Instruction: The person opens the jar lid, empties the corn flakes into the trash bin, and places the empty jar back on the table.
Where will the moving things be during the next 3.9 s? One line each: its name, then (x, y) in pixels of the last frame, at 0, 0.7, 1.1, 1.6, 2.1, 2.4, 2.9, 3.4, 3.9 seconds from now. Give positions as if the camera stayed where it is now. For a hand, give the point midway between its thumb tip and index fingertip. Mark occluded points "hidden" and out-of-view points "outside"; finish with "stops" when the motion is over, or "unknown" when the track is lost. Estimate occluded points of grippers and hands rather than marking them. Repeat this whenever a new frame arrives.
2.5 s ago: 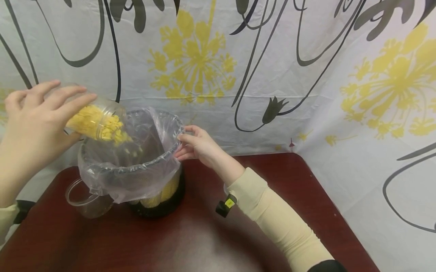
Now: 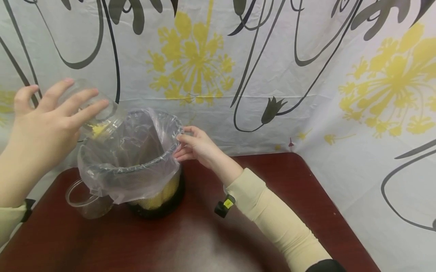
clear plastic jar: (90, 110) (93, 113) (94, 115) (100, 119) (104, 121) (105, 122) (106, 121) (106, 123) (101, 125)
left hand: (93, 110) (97, 115) (99, 116) (104, 118) (103, 118) (104, 120) (105, 123) (105, 123) (102, 126)

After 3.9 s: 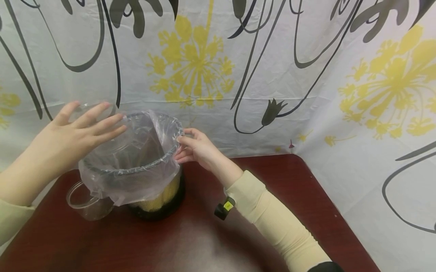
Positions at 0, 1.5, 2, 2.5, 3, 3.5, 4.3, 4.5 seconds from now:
clear plastic jar: (102, 127) (94, 131) (96, 130) (97, 130) (90, 130) (83, 129) (72, 126) (66, 126)
left hand: (103, 128) (98, 133) (101, 131) (100, 130) (93, 133) (85, 123) (69, 124) (66, 123)

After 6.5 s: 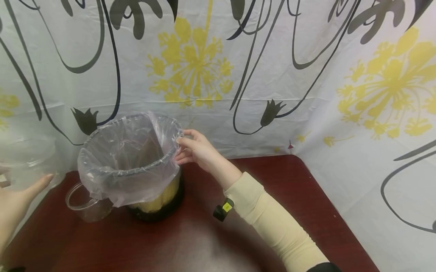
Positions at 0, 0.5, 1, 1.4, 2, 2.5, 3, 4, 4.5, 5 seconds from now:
clear plastic jar: hidden hidden (31, 192) (35, 202) (32, 208) (38, 213) (48, 217) (56, 223) stops

